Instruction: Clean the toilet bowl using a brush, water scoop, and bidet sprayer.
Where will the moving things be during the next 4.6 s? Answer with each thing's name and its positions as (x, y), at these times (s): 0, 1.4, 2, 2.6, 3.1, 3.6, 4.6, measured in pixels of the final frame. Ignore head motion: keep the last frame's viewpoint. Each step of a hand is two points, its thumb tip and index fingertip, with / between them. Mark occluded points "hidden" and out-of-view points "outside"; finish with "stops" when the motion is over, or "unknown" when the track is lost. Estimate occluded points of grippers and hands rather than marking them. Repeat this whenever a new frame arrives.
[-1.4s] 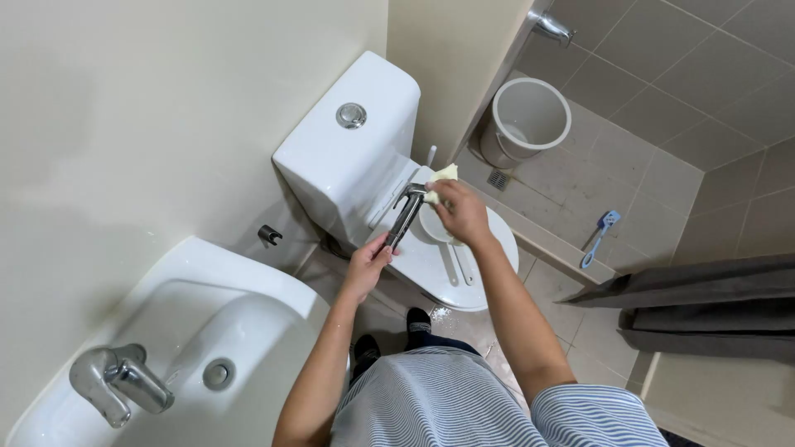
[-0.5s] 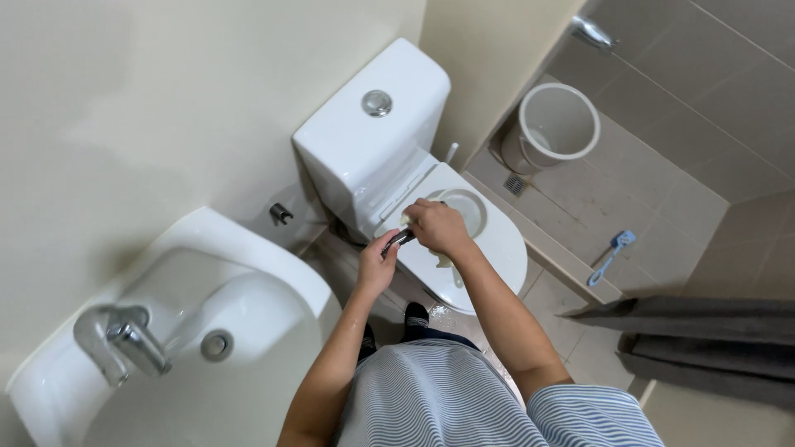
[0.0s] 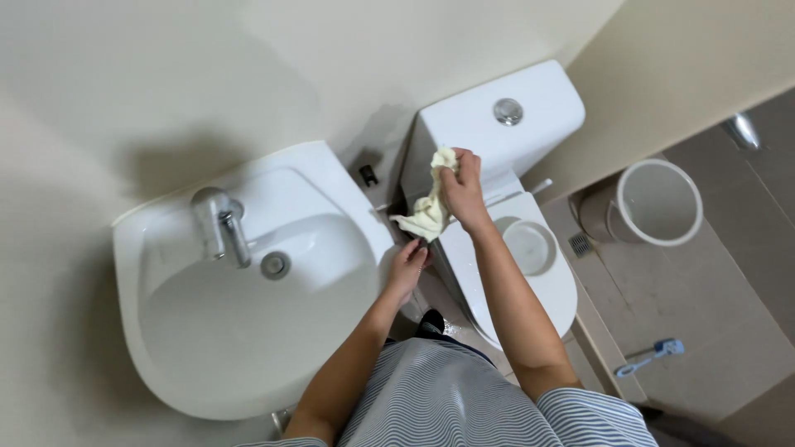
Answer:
black and chrome bidet sprayer: (421, 247) (423, 253) (478, 211) (443, 175) (429, 148) (430, 140) (430, 138)
pale yellow cloth: (430, 206) (310, 166) stops
left hand: (424, 250)/(424, 239) (436, 256)/(431, 245) (485, 230)/(484, 224) (452, 187)/(445, 186) (444, 153)/(437, 158) (446, 145)/(437, 153) (446, 143)/(437, 151)
right hand: (444, 168)/(449, 152) (423, 191)/(429, 177) (500, 157)/(490, 179) (447, 136)/(448, 160) (432, 113)/(431, 137) (431, 105)/(430, 129) (433, 105)/(431, 127)

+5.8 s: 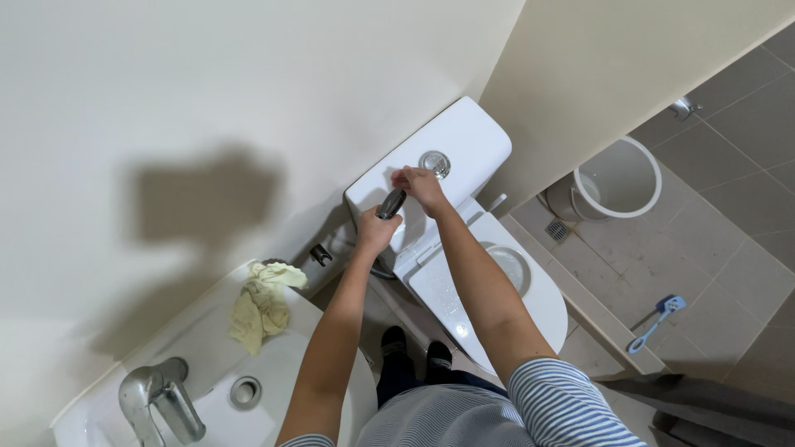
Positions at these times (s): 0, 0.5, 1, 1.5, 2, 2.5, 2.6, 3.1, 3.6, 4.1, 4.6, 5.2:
black and chrome bidet sprayer: (388, 210) (386, 208) (389, 209) (380, 200) (366, 210) (349, 227) (360, 228) (385, 245) (344, 240) (357, 234) (402, 251) (419, 225)
left hand: (397, 219)/(393, 223) (399, 217)/(395, 219) (401, 218)/(396, 219) (392, 203)/(389, 209) (378, 215)/(377, 218) (361, 228)/(360, 233) (373, 231)/(371, 237) (397, 249)/(394, 252) (353, 236)/(352, 245) (369, 232)/(367, 238) (417, 255)/(416, 253) (431, 228)/(426, 235)
right hand: (408, 165)/(394, 176) (380, 175)/(383, 199) (383, 175)/(387, 198) (444, 165)/(426, 173) (459, 182)/(438, 185) (458, 209)/(437, 211) (462, 218)/(442, 220) (470, 239)/(452, 240) (429, 240)/(414, 243) (432, 244)/(418, 249) (427, 237)/(413, 236) (476, 221)/(470, 213)

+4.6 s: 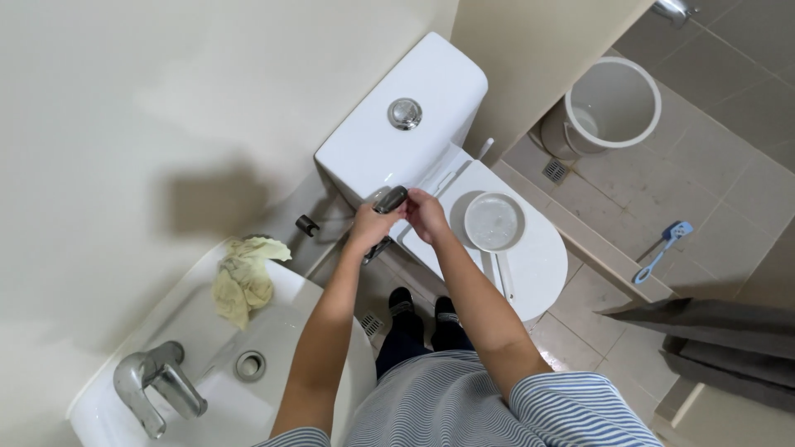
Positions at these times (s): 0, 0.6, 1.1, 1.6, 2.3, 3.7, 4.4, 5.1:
black and chrome bidet sprayer: (385, 209) (400, 180) (422, 152) (423, 154) (439, 134) (397, 105) (379, 137) (386, 139)
left hand: (401, 210)/(400, 208) (413, 181)/(409, 189) (435, 154)/(430, 160) (436, 156)/(431, 162) (456, 137)/(450, 142) (409, 91)/(408, 99) (394, 129)/(389, 133) (400, 134)/(398, 139)
right hand: (411, 191)/(397, 192) (461, 168)/(454, 160) (477, 189)/(472, 182) (447, 194)/(441, 182) (443, 174)/(439, 145) (426, 102)/(426, 79) (412, 115)/(412, 94) (411, 131)/(414, 105)

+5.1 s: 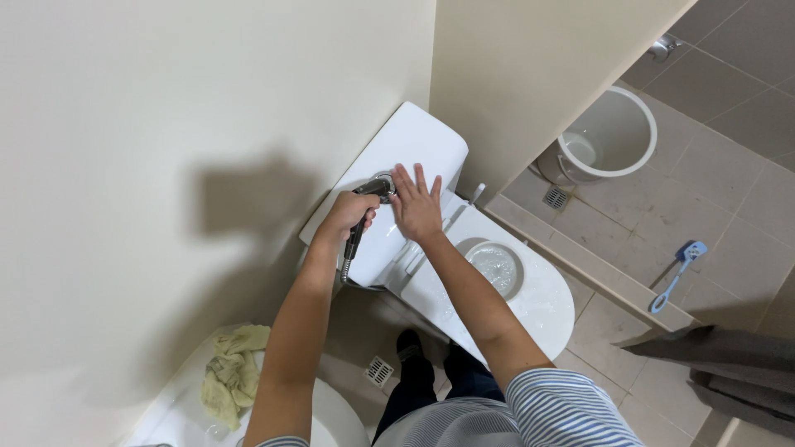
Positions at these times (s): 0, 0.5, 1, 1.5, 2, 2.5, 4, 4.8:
black and chrome bidet sprayer: (363, 209) (373, 202) (376, 189) (383, 163) (414, 153) (434, 147) (435, 146) (443, 159)
left hand: (376, 203)/(374, 207) (390, 195)/(395, 188) (395, 181)/(392, 185) (401, 153)/(399, 156) (431, 144)/(427, 153) (450, 139)/(446, 147) (449, 140)/(448, 146) (457, 155)/(457, 163)
right hand: (388, 198)/(389, 171) (378, 218)/(382, 213) (396, 180)/(388, 153) (404, 154)/(414, 131) (411, 188)/(411, 170) (435, 172)/(436, 159) (439, 166)/(444, 144) (463, 158)/(450, 155)

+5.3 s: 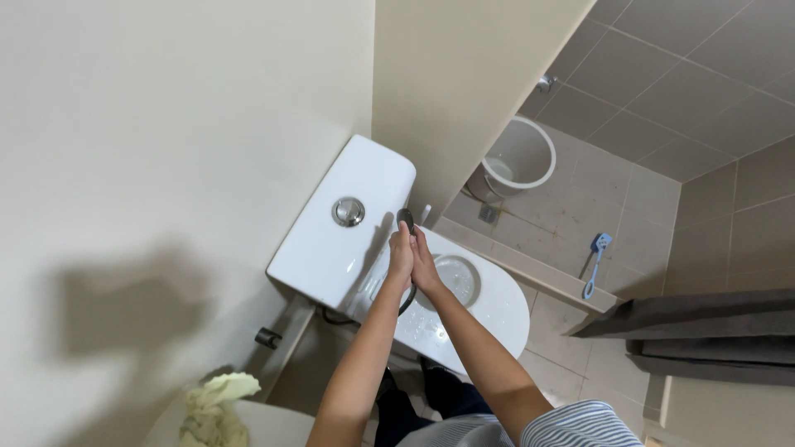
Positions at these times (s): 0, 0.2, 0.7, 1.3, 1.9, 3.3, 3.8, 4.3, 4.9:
black and chrome bidet sprayer: (406, 232) (406, 253) (451, 311) (501, 406) (545, 379) (435, 204) (406, 241) (390, 259) (383, 262)
left hand: (400, 224)/(412, 236) (396, 252)/(407, 253) (432, 314)/(438, 303) (470, 403)/(480, 389) (525, 382)/(541, 398) (415, 223)/(401, 217) (371, 257)/(361, 248) (354, 278)/(345, 269) (349, 282)/(341, 274)
right hand: (411, 237)/(410, 225) (410, 260)/(405, 248) (453, 322)/(446, 302) (504, 388)/(485, 397) (559, 375)/(552, 395) (419, 183)/(424, 202) (382, 240)/(400, 245) (364, 263)/(380, 269) (357, 266)/(375, 271)

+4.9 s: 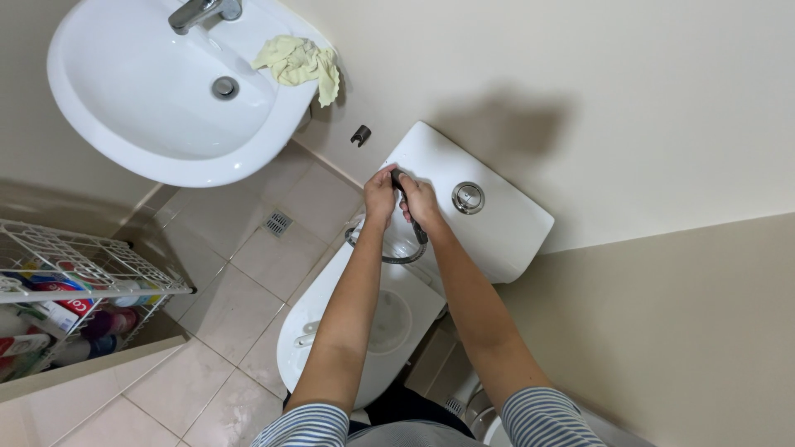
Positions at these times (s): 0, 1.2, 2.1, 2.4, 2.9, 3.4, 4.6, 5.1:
black and chrome bidet sprayer: (406, 201) (459, 229) (505, 270) (528, 267) (544, 257) (539, 246) (529, 265) (535, 279)
left hand: (388, 174)/(396, 167) (428, 203)/(434, 193) (457, 277)/(462, 257) (477, 276)/(481, 254) (487, 293)/(484, 274) (481, 299)/(477, 276) (486, 323)/(486, 314) (490, 333)/(492, 325)
right hand: (403, 174)/(398, 193) (463, 199)/(455, 220) (515, 240)/(502, 260) (542, 239)/(525, 260) (562, 227)/(546, 246) (558, 212)/(544, 234) (529, 229)/(524, 253) (542, 244)/(533, 264)

